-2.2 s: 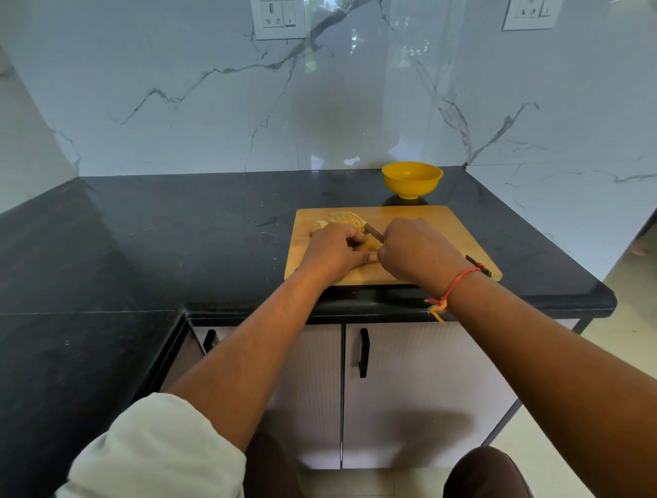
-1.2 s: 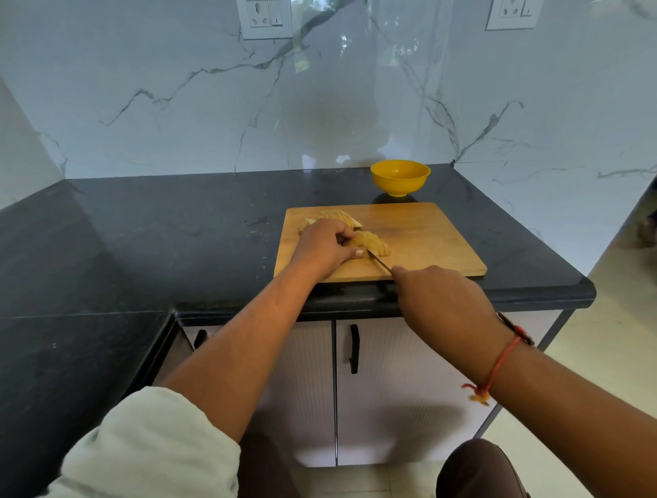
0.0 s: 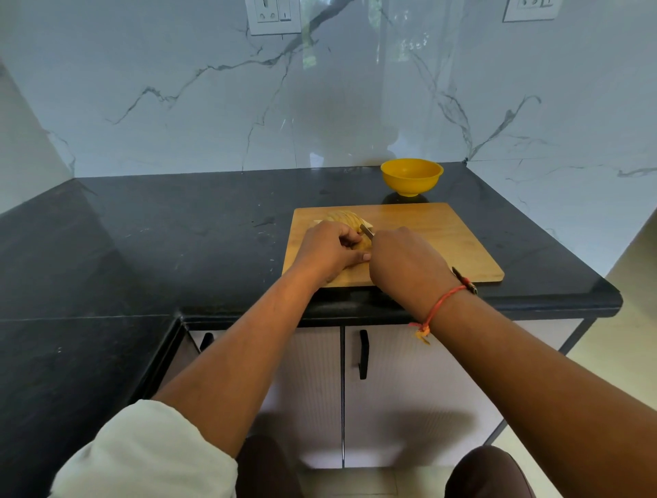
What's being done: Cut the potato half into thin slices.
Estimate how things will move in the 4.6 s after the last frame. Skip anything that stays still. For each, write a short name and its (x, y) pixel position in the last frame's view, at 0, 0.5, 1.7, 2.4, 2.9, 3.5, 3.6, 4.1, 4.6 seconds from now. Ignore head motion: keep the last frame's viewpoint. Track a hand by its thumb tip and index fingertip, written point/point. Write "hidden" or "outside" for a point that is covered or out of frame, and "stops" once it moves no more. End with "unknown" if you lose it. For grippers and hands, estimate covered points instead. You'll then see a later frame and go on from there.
yellow-handled knife: (370, 233) (375, 247) (392, 245) (373, 235) (369, 238) (372, 251) (376, 258) (395, 267) (414, 232)
potato half cut into slices: (361, 244) (370, 244) (375, 248) (366, 246) (364, 247) (374, 245) stops
right hand: (378, 254)/(380, 254) (382, 278)/(383, 269) (406, 258)/(401, 259) (381, 243)/(383, 245) (383, 259)/(382, 260) (383, 283)/(383, 272) (386, 294)/(385, 281) (415, 286)/(402, 269) (427, 239)/(418, 239)

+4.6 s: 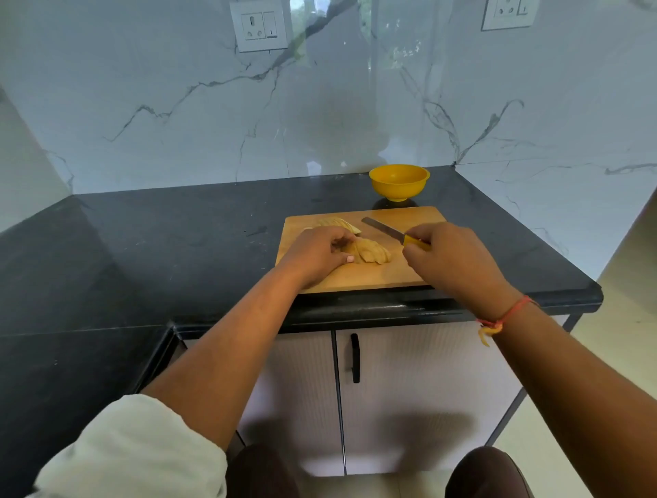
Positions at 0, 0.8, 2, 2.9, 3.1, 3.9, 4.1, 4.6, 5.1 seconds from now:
yellow-handled knife: (398, 236) (389, 206) (395, 202) (395, 211) (405, 220) (392, 237) (391, 236) (393, 245) (410, 249)
potato half cut into slices: (365, 251) (376, 229) (381, 230) (378, 237) stops
left hand: (352, 255)/(355, 235) (384, 236)/(367, 232) (381, 236)/(373, 230) (374, 236)/(382, 235) (376, 240)/(380, 232) (385, 241)/(373, 235) stops
right hand: (410, 243)/(403, 243) (395, 213)/(393, 215) (399, 208)/(394, 212) (403, 215)/(397, 206) (410, 223)/(407, 227) (400, 237)/(399, 241) (400, 234)/(400, 242) (403, 254)/(401, 251) (424, 253)/(414, 249)

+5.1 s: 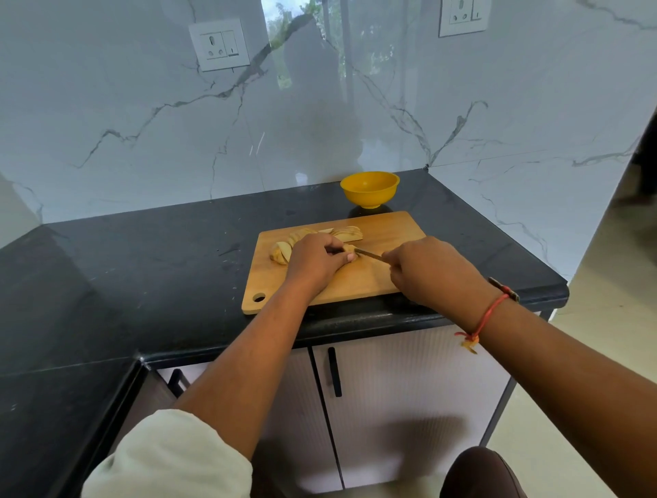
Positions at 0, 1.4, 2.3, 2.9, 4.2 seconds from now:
yellow-handled knife: (379, 258) (354, 245) (357, 252) (367, 261) (348, 214)
potato half cut into slices: (349, 249) (347, 247) (346, 248) (349, 249) (339, 237)
right hand: (392, 262)/(384, 257) (359, 246)/(360, 247) (369, 259)/(362, 258) (399, 293)/(366, 256) (353, 227)/(354, 227)

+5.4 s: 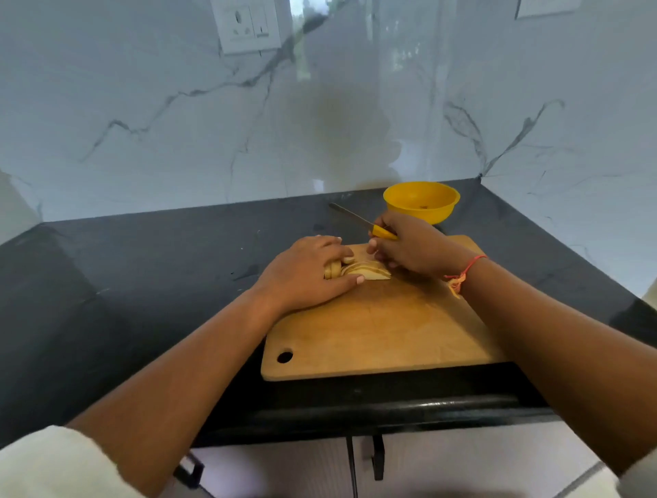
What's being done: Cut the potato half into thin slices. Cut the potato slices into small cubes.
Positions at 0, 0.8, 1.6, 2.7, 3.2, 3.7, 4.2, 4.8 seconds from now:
yellow-handled knife: (370, 225) (371, 243) (371, 243) (398, 235) (385, 231) (437, 227) (458, 275) (444, 277)
potato half cut into slices: (361, 268) (369, 278) (370, 275) (375, 273) (373, 275) (431, 276) (424, 270) (422, 269)
left hand: (361, 276)/(354, 254) (354, 275)/(355, 271) (357, 280)/(365, 260) (364, 254)/(373, 250) (368, 284)/(369, 277) (431, 270)/(435, 268) (423, 259)/(421, 259) (420, 258)/(419, 256)
right hand: (369, 244)/(372, 241) (373, 268)/(374, 256) (377, 281)/(378, 262) (394, 259)/(400, 256) (387, 257)/(392, 252) (448, 239)/(447, 246) (465, 280)/(470, 296) (449, 280)/(457, 291)

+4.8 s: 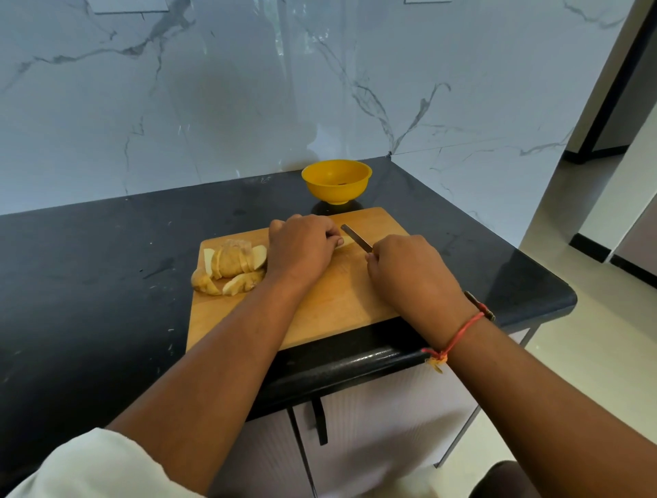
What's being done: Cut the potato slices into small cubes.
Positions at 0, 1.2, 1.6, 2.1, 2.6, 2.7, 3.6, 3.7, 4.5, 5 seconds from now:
yellow-handled knife: (363, 244) (358, 236) (349, 239) (359, 250) (356, 237) (352, 241) (358, 250) (359, 245) (340, 247) (357, 248)
potato half cut into slices: (344, 240) (336, 239) (335, 240) (335, 240) (332, 241) (333, 240) (332, 240) (331, 240) stops
left hand: (340, 229)/(340, 228) (332, 232)/(336, 229) (333, 234)/(335, 232) (334, 233)/(337, 233) (330, 235)/(329, 231) (328, 236)/(329, 231) (331, 237)/(329, 235) (328, 237)/(329, 234) (327, 238)/(322, 229) (327, 241)/(322, 228)
right hand: (368, 246)/(375, 257) (366, 237)/(365, 243) (356, 243)/(355, 245) (378, 270)/(370, 263) (369, 242)/(362, 248) (361, 244)/(354, 247) (374, 257)/(363, 255) (375, 248)/(364, 252) (348, 252)/(345, 250) (369, 252)/(356, 250)

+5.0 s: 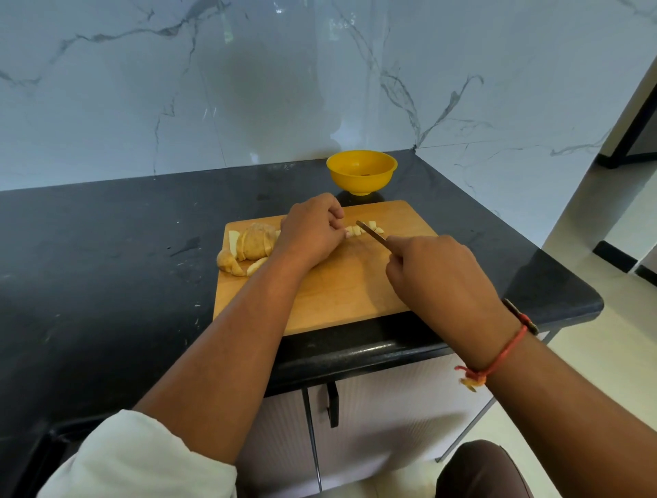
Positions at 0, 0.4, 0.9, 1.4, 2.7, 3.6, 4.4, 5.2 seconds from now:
yellow-handled knife: (381, 239) (360, 235) (364, 244) (368, 236) (378, 218) (368, 201) (363, 221) (363, 222)
potato half cut into slices: (350, 231) (344, 232) (343, 233) (343, 234) hidden (323, 241) (312, 243) (312, 228)
small pile of potato cubes: (374, 228) (374, 228) (374, 228) (374, 228) (363, 231) hidden (387, 216) (387, 216)
left hand: (349, 231)/(346, 218) (341, 229)/(339, 217) (342, 228)/(337, 218) (335, 231)/(338, 217) (333, 207)/(338, 206) (305, 184)/(308, 180) (320, 240)/(316, 220) (310, 227)/(305, 229)
right hand: (393, 243)/(379, 241) (366, 236)/(364, 237) (376, 255)/(370, 250) (377, 238)/(368, 237) (374, 236)/(387, 240) (365, 212)/(377, 213) (372, 226)/(374, 250) (371, 227)/(374, 249)

